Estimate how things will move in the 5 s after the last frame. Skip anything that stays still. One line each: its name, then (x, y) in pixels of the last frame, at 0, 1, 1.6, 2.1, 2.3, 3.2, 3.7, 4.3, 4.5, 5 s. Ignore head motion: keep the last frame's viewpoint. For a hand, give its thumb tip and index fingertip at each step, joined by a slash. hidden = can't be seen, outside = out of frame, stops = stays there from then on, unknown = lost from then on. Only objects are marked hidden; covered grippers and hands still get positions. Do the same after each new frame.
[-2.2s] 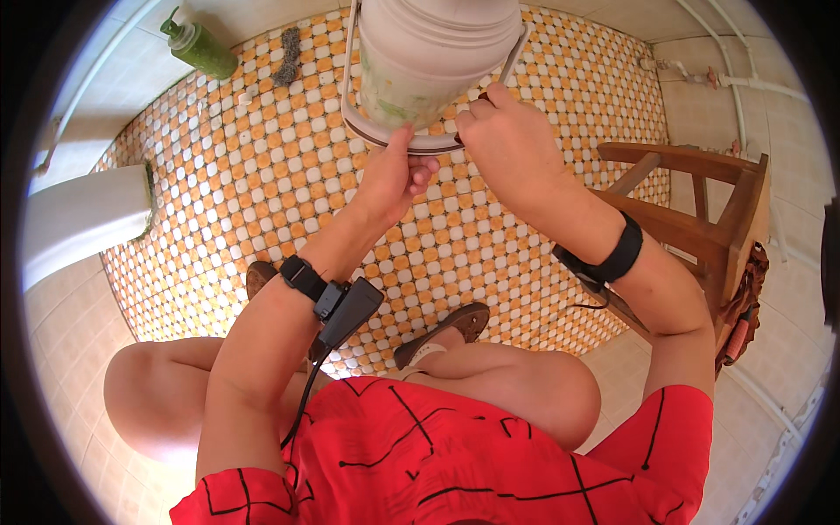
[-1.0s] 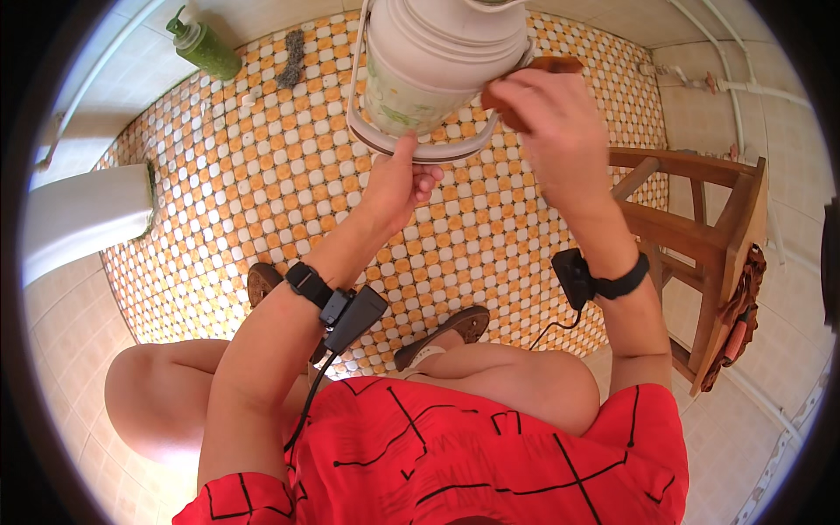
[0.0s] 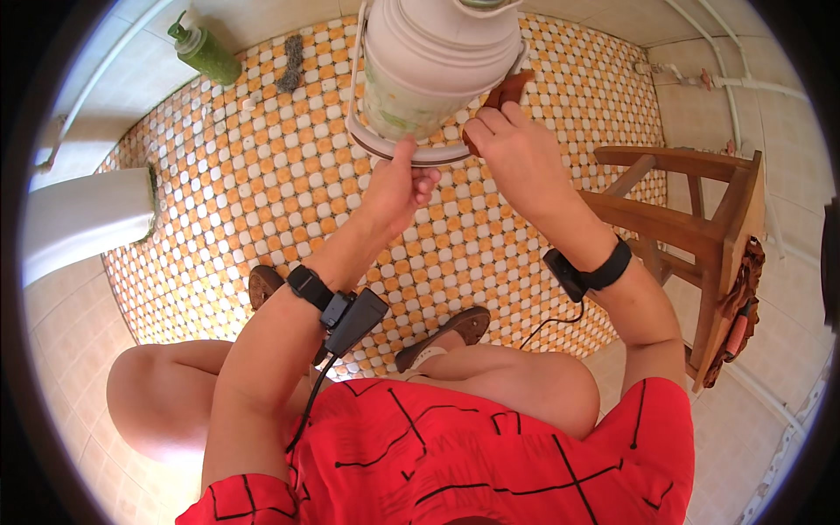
white thermos flask with carry handle: (433, 63) (434, 69) (435, 64) (437, 62) (432, 55) (436, 44) (478, 61) (459, 60) (469, 50) (460, 44)
brown cleaning cloth: (501, 98) (467, 130) (517, 112) (441, 150) (415, 143) (439, 158) (593, 100) (522, 74) (601, 32) outside
left hand: (411, 140)/(427, 158) (408, 137)/(421, 157) (405, 136)/(419, 154) (404, 134)/(421, 153) (387, 119)/(416, 144) (345, 134)/(392, 167) outside outside unknown
right hand: (490, 144)/(483, 134) (466, 158)/(455, 148) (511, 125)/(493, 102) (445, 163)/(443, 151) (416, 159)/(404, 141) (442, 175)/(416, 143) (613, 93)/(599, 84) (521, 59)/(524, 47) (591, 16)/outside outside

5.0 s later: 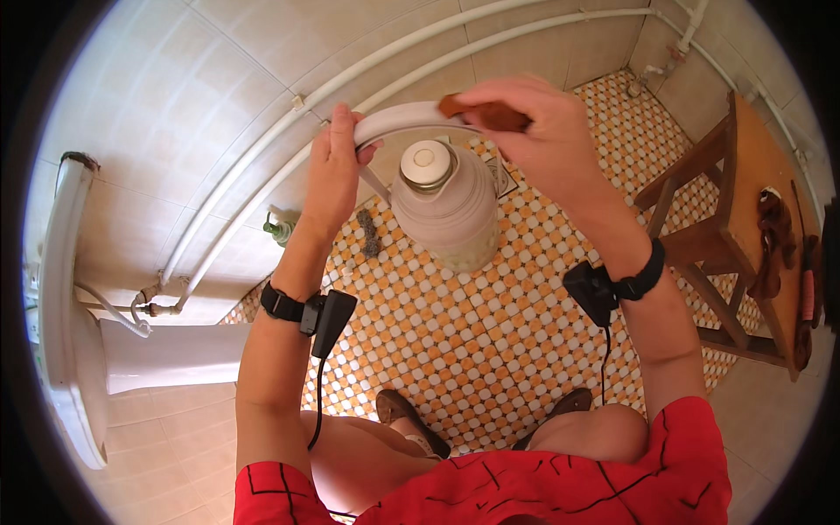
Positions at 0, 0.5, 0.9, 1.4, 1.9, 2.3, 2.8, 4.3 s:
white thermos flask with carry handle: (448, 210) (435, 209) (435, 214) (437, 215) (441, 216) (439, 218) (429, 220) (431, 230)
brown cleaning cloth: (491, 114) (509, 111) (412, 119) (421, 119) (407, 122) (397, 128) (442, 108) (358, 175)
left hand: (338, 104)/(375, 132) (356, 101)/(394, 126) (358, 106)/(392, 131) (362, 108)/(396, 132) (356, 108)/(398, 132) (368, 108)/(399, 132) (360, 106)/(397, 133) (365, 145)/(389, 156)
right hand: (465, 127)/(456, 100) (496, 121)/(486, 101) (422, 130)/(407, 117) (428, 133)/(410, 116) (405, 135)/(394, 123) (402, 127)/(394, 118) (444, 116)/(415, 102) (380, 168)/(349, 171)

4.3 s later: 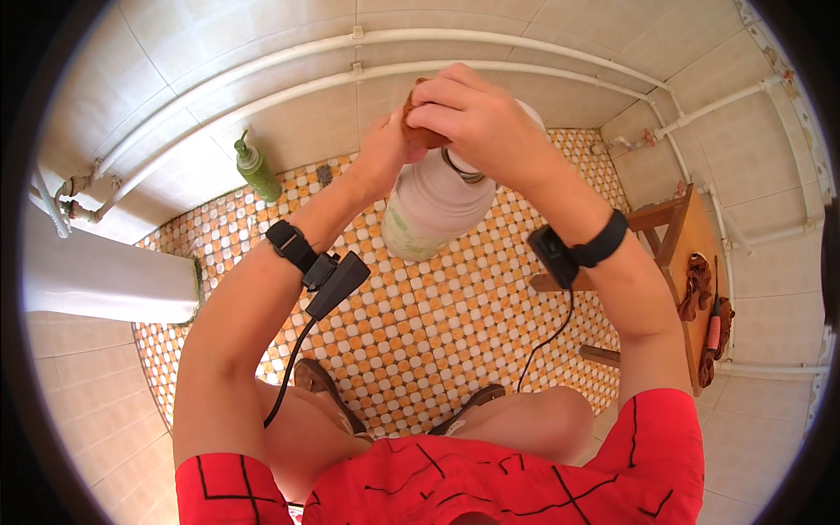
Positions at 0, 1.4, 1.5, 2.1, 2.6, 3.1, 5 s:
white thermos flask with carry handle: (438, 202) (456, 199) (463, 200) (452, 197) (450, 197) hidden (453, 200)
brown cleaning cloth: (419, 126) (533, 133) (524, 114) (536, 121) (525, 145) (489, 182) (498, 144)
left hand: (410, 102)/(427, 122) (442, 75)/(436, 88) (444, 76)/(437, 91) (433, 64)/(429, 81) (423, 61)/(420, 80) unknown
right hand: (438, 129)/(418, 118) (523, 124)/(526, 114) (513, 114)/(520, 101) (530, 112)/(537, 104) (512, 135)/(512, 125) (481, 170)/(481, 161) (498, 134)/(494, 130)

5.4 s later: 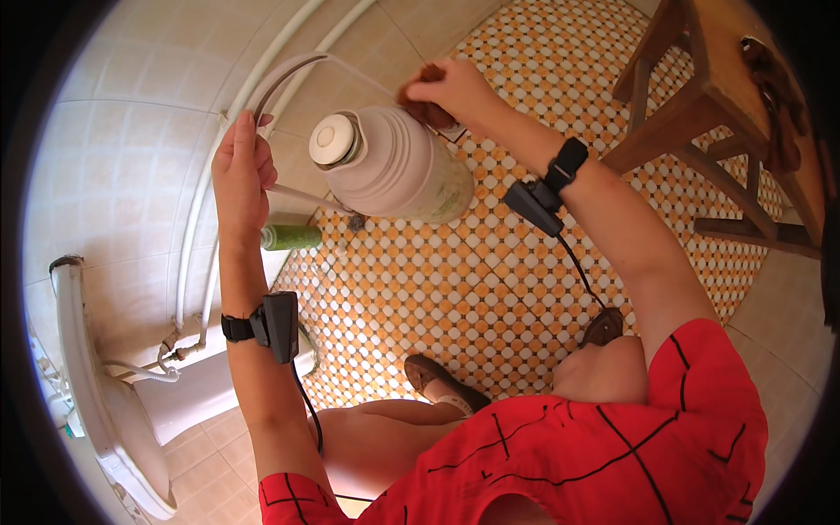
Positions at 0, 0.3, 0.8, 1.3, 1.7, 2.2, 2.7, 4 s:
white thermos flask with carry handle: (396, 168) (399, 164) (401, 170) (390, 172) (394, 171) (380, 180) (388, 155) (379, 165)
brown cleaning cloth: (427, 101) (435, 106) (389, 108) (424, 138) (387, 109) (391, 173) (271, 196) (341, 198)
left hand: (244, 113)/(271, 117) (249, 111)/(277, 115) (251, 109)/(275, 118) (245, 114)/(267, 127) (249, 112)/(270, 125) (246, 122)/(273, 124) (245, 132)/(279, 128) (246, 137)/(277, 132)
right hand: (407, 94)/(409, 88) (410, 93)/(412, 92) (384, 113)/(372, 105) (417, 146)/(406, 146) (384, 116)/(371, 102) (387, 178)/(372, 167) (277, 193)/(268, 183) (384, 239)/(371, 236)

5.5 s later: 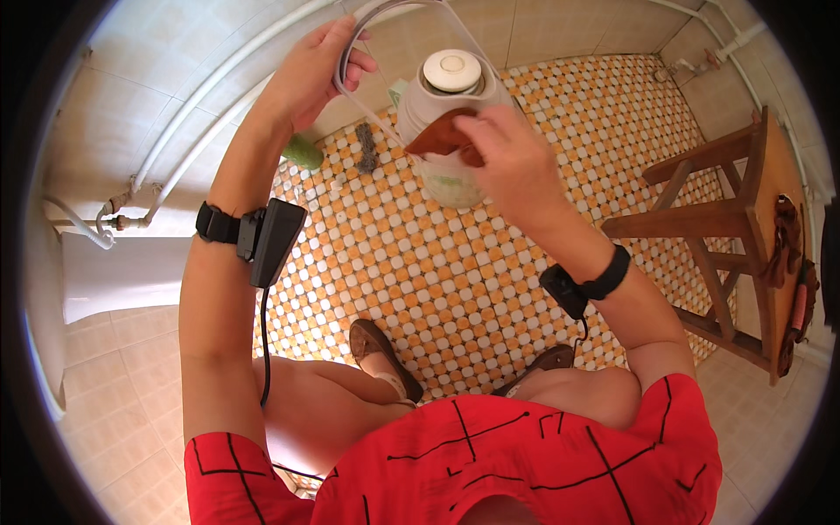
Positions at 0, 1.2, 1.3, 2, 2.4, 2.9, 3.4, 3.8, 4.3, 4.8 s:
white thermos flask with carry handle: (453, 127) (459, 134) (460, 136) (459, 137) (462, 139) (463, 138) (462, 138) (462, 136) (459, 123) (471, 118)
brown cleaning cloth: (446, 136) (465, 56) (464, 66) (471, 66) (471, 81) (484, 63) (524, 74) (543, 58) (431, 158) (477, 138)
right hand: (480, 143)/(477, 127) (467, 61)/(456, 48) (467, 67)/(449, 52) (470, 66)/(460, 54) (474, 79)/(449, 73) (482, 69)/(463, 58) (513, 81)/(495, 68) (521, 71)/(516, 51) (447, 167)/(447, 160) (409, 139)/(405, 133)

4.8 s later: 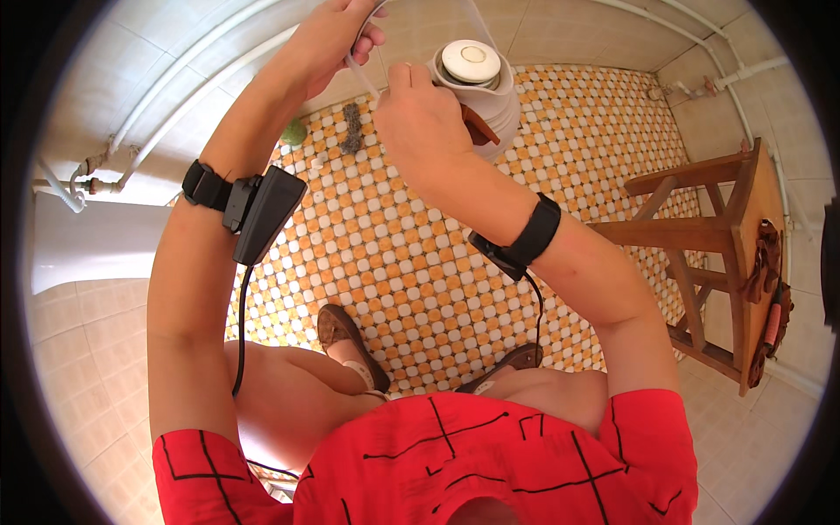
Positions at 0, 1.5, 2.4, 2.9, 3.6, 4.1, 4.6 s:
white thermos flask with carry handle: (472, 108) (458, 108) (451, 136) (452, 132) (457, 116) (465, 123) (470, 138)
brown cleaning cloth: (476, 127) hidden hidden (416, 102) (434, 145) (472, 151) hidden
left hand: outside/(381, 17) (370, 2)/(382, 29) (373, 75)/(378, 93) (387, 86)/(384, 104) (389, 90)/(391, 109) (384, 98)/(393, 107) (385, 124)/(382, 132)
right hand: (407, 120)/(404, 113) (438, 166)/(434, 161) (407, 98)/(401, 92) (425, 95)/(425, 93) (454, 154)/(442, 140) (500, 162)/(472, 137) (414, 111)/(413, 108)

